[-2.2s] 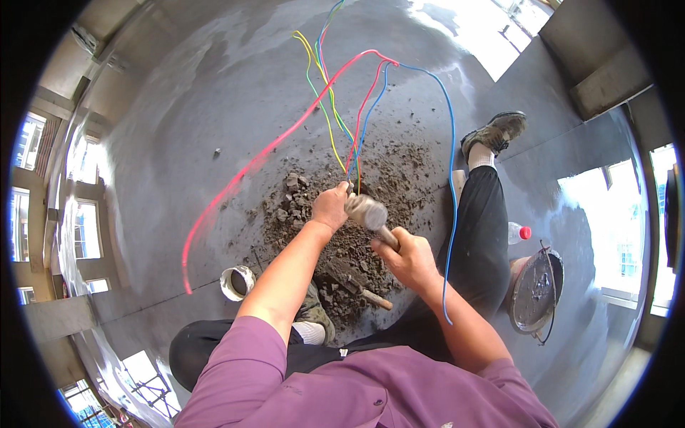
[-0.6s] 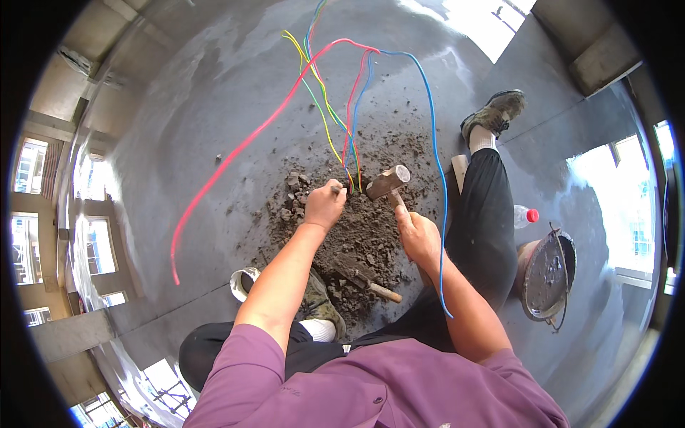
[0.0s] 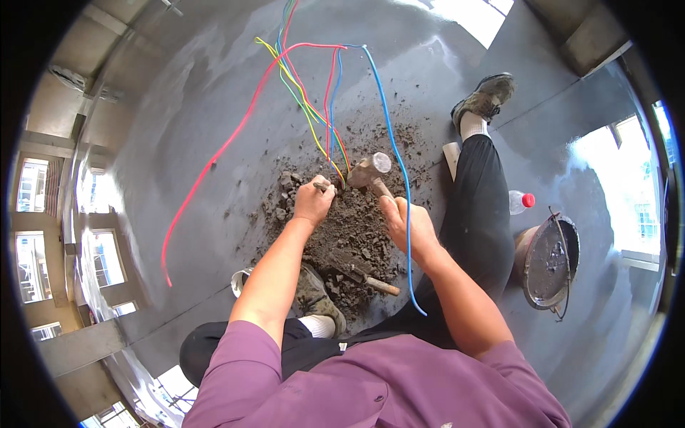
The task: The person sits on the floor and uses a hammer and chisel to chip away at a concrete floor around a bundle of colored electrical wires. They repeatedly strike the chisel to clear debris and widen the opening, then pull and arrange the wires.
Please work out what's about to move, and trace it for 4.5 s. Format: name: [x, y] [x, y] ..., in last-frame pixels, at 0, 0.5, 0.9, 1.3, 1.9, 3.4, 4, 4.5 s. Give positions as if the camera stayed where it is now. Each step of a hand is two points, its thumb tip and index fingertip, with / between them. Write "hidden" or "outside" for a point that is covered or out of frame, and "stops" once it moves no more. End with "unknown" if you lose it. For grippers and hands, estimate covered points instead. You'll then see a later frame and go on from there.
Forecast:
wooden-handled club hammer: [379, 185] [383, 182] [373, 170] [360, 167] [389, 180] [299, 224] stops
steel chisel: [322, 188] [324, 185] [341, 177] [341, 187] [315, 200] [182, 301] stops
left hand: [334, 188]/[328, 186] [332, 184]/[324, 186] [345, 183]/[335, 182] [345, 188]/[334, 186] [326, 196]/[322, 199] [189, 304]/[193, 299] [184, 303]/[189, 297] [184, 307]/[190, 302]
right hand: [382, 199]/[394, 217] [387, 198]/[398, 218] [384, 191]/[396, 206] [367, 181]/[382, 199] [395, 184]/[397, 210] [351, 223]/[358, 212] [364, 205]/[365, 199] [371, 199]/[368, 195]

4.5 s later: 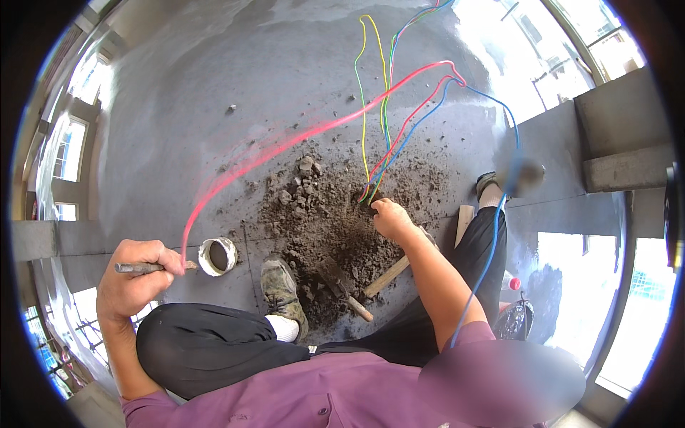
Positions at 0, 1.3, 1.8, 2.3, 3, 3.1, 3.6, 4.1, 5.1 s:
steel chisel: [155, 267] [162, 259] [165, 260] [163, 265] [169, 259] [168, 262] [168, 265] [270, 298] [368, 220]
left hand: [163, 279]/[172, 274] [172, 273]/[182, 269] [175, 273]/[183, 270] [174, 278]/[181, 275] [180, 273]/[186, 271] [178, 274]/[185, 273] [178, 276]/[186, 274] [281, 318]/[300, 280] [229, 358]/[226, 308]
right hand: [376, 219]/[373, 213] [371, 214]/[366, 207] [349, 220]/[351, 210] [371, 239]/[373, 231] [351, 228]/[351, 205] [350, 233]/[352, 215] [358, 243]/[362, 234] [290, 249]/[258, 271] [373, 226]/[374, 224]

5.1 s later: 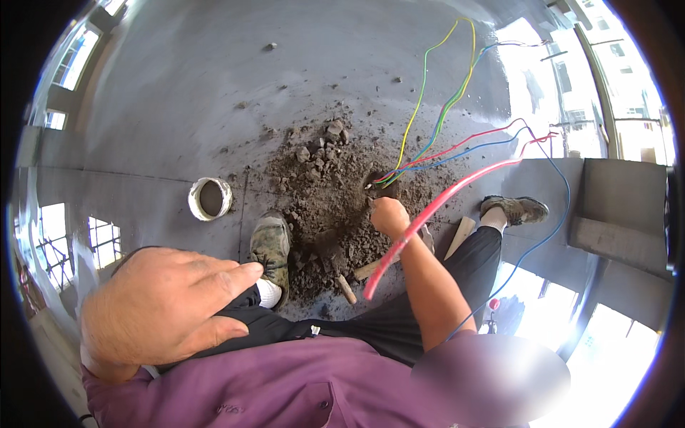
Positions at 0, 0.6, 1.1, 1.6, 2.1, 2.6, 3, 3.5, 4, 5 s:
steel chisel: [372, 201] [371, 202] [372, 202] [347, 168] [372, 185] [376, 186] [380, 192] [374, 198] stops
left hand: [239, 338]/[245, 273] [236, 314]/[240, 254] [236, 309]/[238, 250] [241, 299]/[244, 246] [232, 303]/[235, 247] [227, 310]/[233, 252] [230, 318]/[239, 258] [237, 313]/[242, 255] [232, 310]/[234, 252] [241, 312]/[241, 255]
right hand: [377, 208]/[377, 207] [371, 205]/[377, 210] [374, 204]/[379, 211] [354, 177]/[361, 185] [373, 200]/[374, 203] [382, 200]/[382, 199] [389, 206]/[388, 203] [386, 205]/[385, 205] [378, 204]/[379, 204] [373, 205]/[377, 210]

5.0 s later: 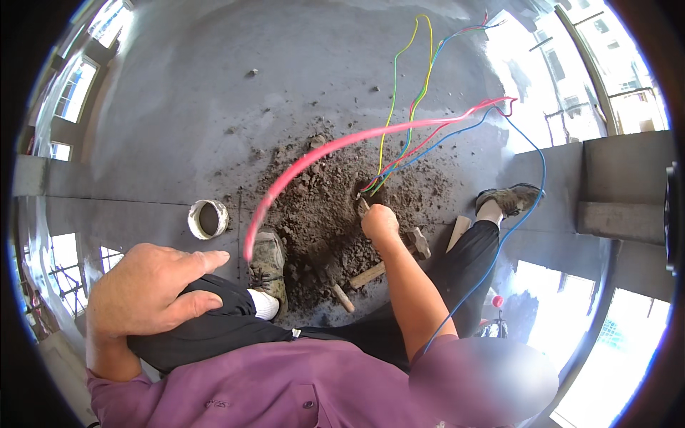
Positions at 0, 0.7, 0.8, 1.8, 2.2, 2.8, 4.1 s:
steel chisel: [365, 208] [365, 207] [367, 207] [381, 208] [377, 203] [375, 193] [385, 196]
left hand: [217, 308]/[218, 259] [218, 303]/[222, 255] [217, 303]/[221, 255] [215, 306]/[222, 259] [218, 299]/[219, 255] [240, 294]/[240, 258] [229, 296]/[228, 266]
right hand: [365, 214]/[370, 219] [367, 207]/[361, 213] [370, 206]/[363, 212] [379, 213]/[384, 218] [378, 206]/[381, 211] [379, 201]/[381, 204] [392, 206]/[395, 206]

